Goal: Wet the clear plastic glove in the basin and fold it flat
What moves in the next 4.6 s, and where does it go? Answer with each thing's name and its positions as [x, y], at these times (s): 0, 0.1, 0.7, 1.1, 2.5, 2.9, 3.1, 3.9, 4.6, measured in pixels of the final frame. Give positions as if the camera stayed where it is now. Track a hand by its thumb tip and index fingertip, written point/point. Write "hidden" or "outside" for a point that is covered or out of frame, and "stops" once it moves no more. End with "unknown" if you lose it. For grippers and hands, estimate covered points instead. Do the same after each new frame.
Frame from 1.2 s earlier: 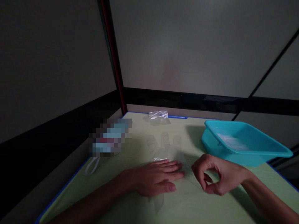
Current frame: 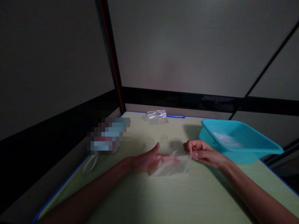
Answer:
clear plastic glove: [169, 161] [169, 159] [169, 151] [169, 151] [168, 152] stops
left hand: [161, 142]/[181, 162] [158, 138]/[179, 157] [153, 130]/[175, 147] [162, 147]/[173, 149] [162, 145]/[170, 143] [162, 145]/[170, 143] [162, 145]/[170, 143] [161, 147]/[169, 141] [155, 141]/[150, 126]
right hand: [193, 158]/[193, 156] [190, 152]/[190, 152] [184, 138]/[184, 138] [183, 137]/[185, 136] [182, 153]/[184, 150] [181, 152]/[183, 152] [181, 154]/[184, 151] [185, 165]/[182, 149] [185, 166]/[182, 149]

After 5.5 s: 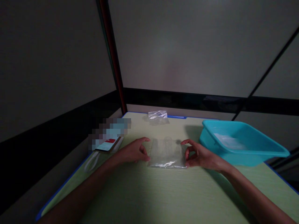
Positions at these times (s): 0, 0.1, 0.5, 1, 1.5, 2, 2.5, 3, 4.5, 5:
left hand: [150, 160]/[152, 143] [150, 160]/[151, 142] [151, 166]/[152, 143] [148, 168]/[152, 142] [148, 168]/[152, 143] [149, 167]/[150, 142] [148, 163]/[151, 141] [151, 165]/[151, 142] [149, 172]/[151, 142] [148, 173]/[152, 144]

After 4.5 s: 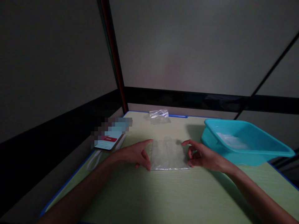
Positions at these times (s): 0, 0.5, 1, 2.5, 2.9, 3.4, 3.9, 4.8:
left hand: [151, 171]/[152, 142] [150, 172]/[153, 143] [155, 162]/[155, 137] [160, 158]/[162, 141] [170, 163]/[170, 145] [171, 165]/[166, 146] stops
right hand: [189, 164]/[183, 147] [188, 167]/[181, 149] [187, 167]/[181, 149] [184, 149]/[179, 145] [172, 160]/[167, 144] [171, 163]/[169, 145] [170, 163]/[168, 146] unknown

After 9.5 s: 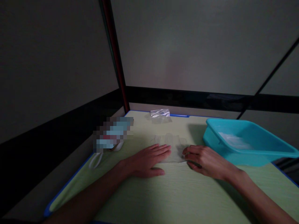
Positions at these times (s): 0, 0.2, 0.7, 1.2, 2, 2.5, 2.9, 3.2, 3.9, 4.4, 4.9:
clear plastic glove: [170, 149] [170, 149] [170, 150] [170, 149] [169, 147] [169, 147] [170, 147] [170, 147] [171, 146] [174, 148] [173, 159]
right hand: [190, 162]/[186, 163] [190, 162]/[188, 165] [193, 165]/[192, 169] [192, 163]/[191, 168] [192, 161]/[189, 163] [184, 164]/[174, 150] [184, 161]/[173, 153] [184, 160]/[174, 151] [187, 154]/[177, 151] [190, 146]/[196, 157] [187, 142]/[188, 154]

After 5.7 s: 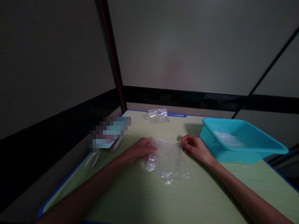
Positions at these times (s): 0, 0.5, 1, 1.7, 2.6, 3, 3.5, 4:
clear plastic glove: [167, 160] [167, 160] [163, 153] stops
left hand: [159, 149]/[156, 150] [153, 163]/[155, 141] [148, 137]/[143, 123] [148, 140]/[150, 132] [178, 160]/[170, 138] [167, 161]/[162, 139] [155, 155]/[149, 136] [161, 156]/[158, 136]
right hand: [181, 143]/[181, 143] [183, 145]/[181, 144] [187, 171]/[184, 170] [179, 168]/[173, 139] [169, 155]/[168, 140] [169, 155]/[168, 140] [169, 154]/[168, 139] [170, 153]/[171, 135]

